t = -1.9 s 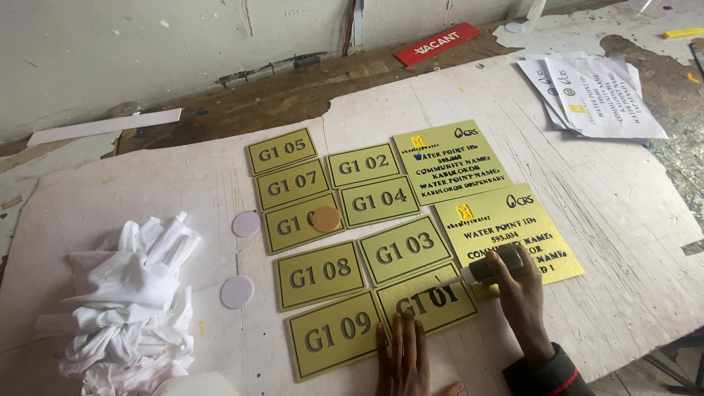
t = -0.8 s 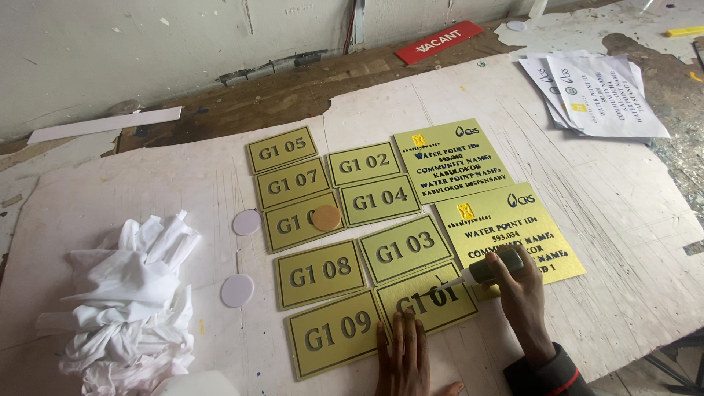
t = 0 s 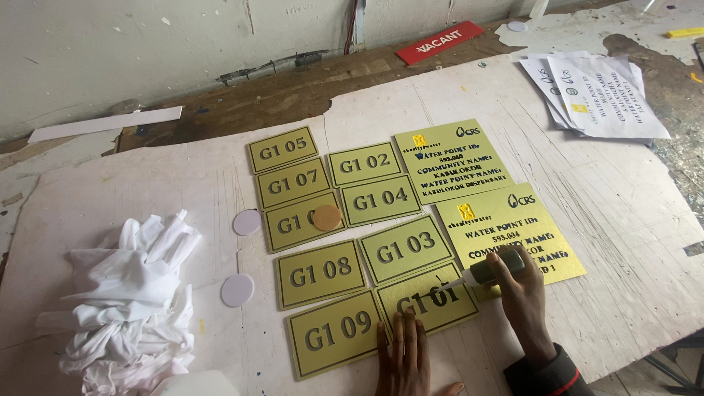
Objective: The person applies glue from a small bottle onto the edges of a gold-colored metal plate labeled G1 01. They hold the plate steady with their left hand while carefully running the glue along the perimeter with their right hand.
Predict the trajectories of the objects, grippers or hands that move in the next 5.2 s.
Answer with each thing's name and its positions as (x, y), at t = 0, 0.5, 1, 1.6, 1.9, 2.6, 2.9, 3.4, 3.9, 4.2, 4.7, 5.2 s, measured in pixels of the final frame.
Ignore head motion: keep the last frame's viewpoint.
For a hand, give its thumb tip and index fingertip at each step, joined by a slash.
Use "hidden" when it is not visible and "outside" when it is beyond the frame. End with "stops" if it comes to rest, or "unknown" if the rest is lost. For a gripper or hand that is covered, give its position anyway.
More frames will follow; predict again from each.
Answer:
small dark squeeze bottle with white nozzle: (492, 267) (493, 268) (490, 269) (491, 269) (493, 269) (493, 271) (492, 271) (491, 270) (494, 271) (494, 270) (497, 273) (498, 281)
right hand: (489, 254)/(492, 262) (491, 255)/(492, 262) (488, 256)/(490, 263) (489, 256)/(492, 264) (490, 255)/(492, 264) (491, 257)/(492, 265) (491, 257)/(491, 263) (489, 257)/(490, 266) (492, 257)/(492, 265) (492, 257)/(492, 264) (495, 259)/(497, 265) (498, 269)/(500, 275)

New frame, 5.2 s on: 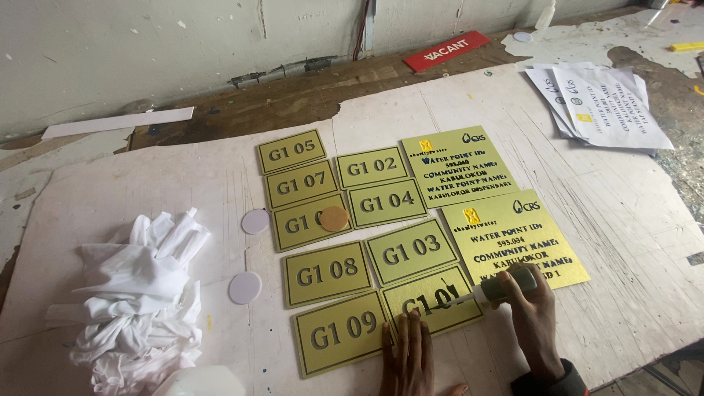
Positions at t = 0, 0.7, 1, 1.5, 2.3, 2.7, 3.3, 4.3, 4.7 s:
small dark squeeze bottle with white nozzle: (503, 285) (507, 325) (513, 331) (515, 332) (516, 332) (519, 333) (518, 332) (516, 329) (514, 328)
left hand: (470, 385)/(421, 321) (420, 346)/(423, 326) (420, 349)/(422, 326) (417, 349)/(422, 325) outside/(422, 326) outside/(422, 326) stops
right hand: (502, 273)/(504, 279) (504, 318)/(503, 313) (512, 319)/(508, 321) (515, 318)/(512, 321) (517, 318)/(511, 321) (520, 317)/(515, 322) (520, 318)/(516, 322) (517, 316)/(511, 320) (516, 316)/(511, 319)

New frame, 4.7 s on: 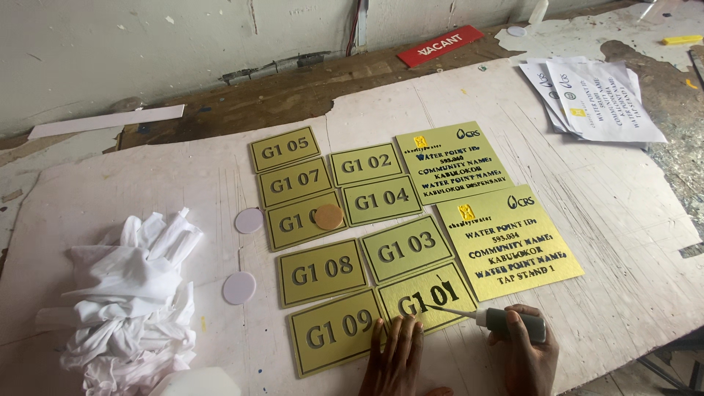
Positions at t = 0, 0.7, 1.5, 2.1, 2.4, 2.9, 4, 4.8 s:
small dark squeeze bottle with white nozzle: (509, 323) (506, 322) (502, 320) (504, 324) (498, 322) (494, 324) (496, 328) (499, 330)
left hand: (453, 389)/(419, 324) (455, 390)/(418, 325) (453, 388)/(418, 325) (447, 373)/(400, 317) (446, 372)/(396, 316) (422, 345)/(398, 317) (409, 334)/(379, 302) (413, 344)/(382, 301)
right hand: (511, 312)/(506, 314) (507, 312)/(502, 312) (501, 312)/(499, 309) (504, 313)/(499, 313) (496, 312)/(494, 314) (490, 317)/(491, 315) (488, 324)/(490, 319) (493, 328)/(497, 322)

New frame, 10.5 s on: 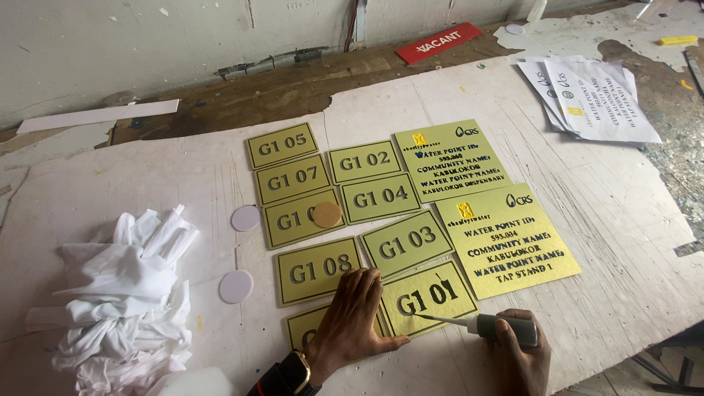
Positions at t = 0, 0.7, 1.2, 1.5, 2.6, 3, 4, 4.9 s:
small dark squeeze bottle with white nozzle: (500, 329) (499, 327) (497, 327) (495, 327) stops
right hand: (500, 320)/(501, 322) (497, 320)/(496, 320) (496, 321)/(496, 320) (493, 322)/(494, 321) (484, 323)/(487, 321) (486, 319)/(487, 318) stops

